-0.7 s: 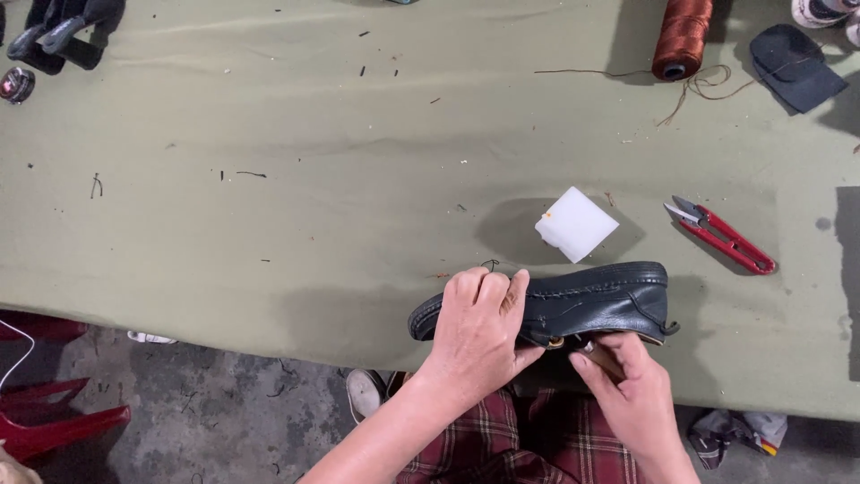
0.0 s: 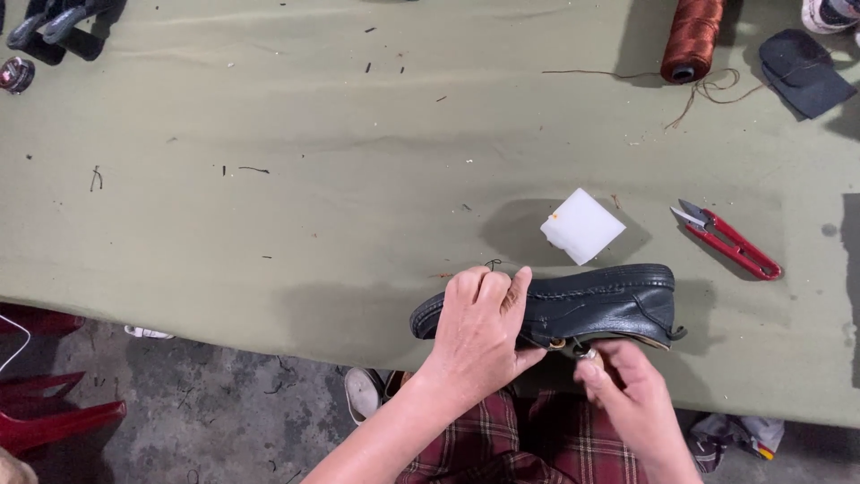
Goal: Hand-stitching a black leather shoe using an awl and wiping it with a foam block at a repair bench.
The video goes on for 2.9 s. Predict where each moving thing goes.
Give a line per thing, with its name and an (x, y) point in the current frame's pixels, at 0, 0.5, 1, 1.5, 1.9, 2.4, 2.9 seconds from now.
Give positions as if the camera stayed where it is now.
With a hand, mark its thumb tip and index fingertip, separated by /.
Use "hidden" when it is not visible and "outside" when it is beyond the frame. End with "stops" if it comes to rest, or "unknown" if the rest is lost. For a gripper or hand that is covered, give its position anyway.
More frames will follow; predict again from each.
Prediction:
black leather shoe: (554, 308) (550, 299) (551, 311) (543, 296) (537, 266) (539, 266) (547, 317)
wooden-handled stitching awl: (590, 358) (579, 355) (601, 361) (602, 360) (619, 368) (620, 369) (673, 393)
left hand: (544, 346)/(525, 271) (545, 345)/(523, 269) (536, 340)/(518, 264) (539, 326)/(510, 266) (519, 295)/(491, 251) (517, 293)/(492, 250) (540, 375)/(519, 303)
right hand: (582, 365)/(587, 359) (590, 357)/(584, 367) (614, 361)/(600, 378) (599, 375)/(602, 357) (621, 384)/(620, 366) (631, 380)/(614, 369) (613, 387)/(639, 402)

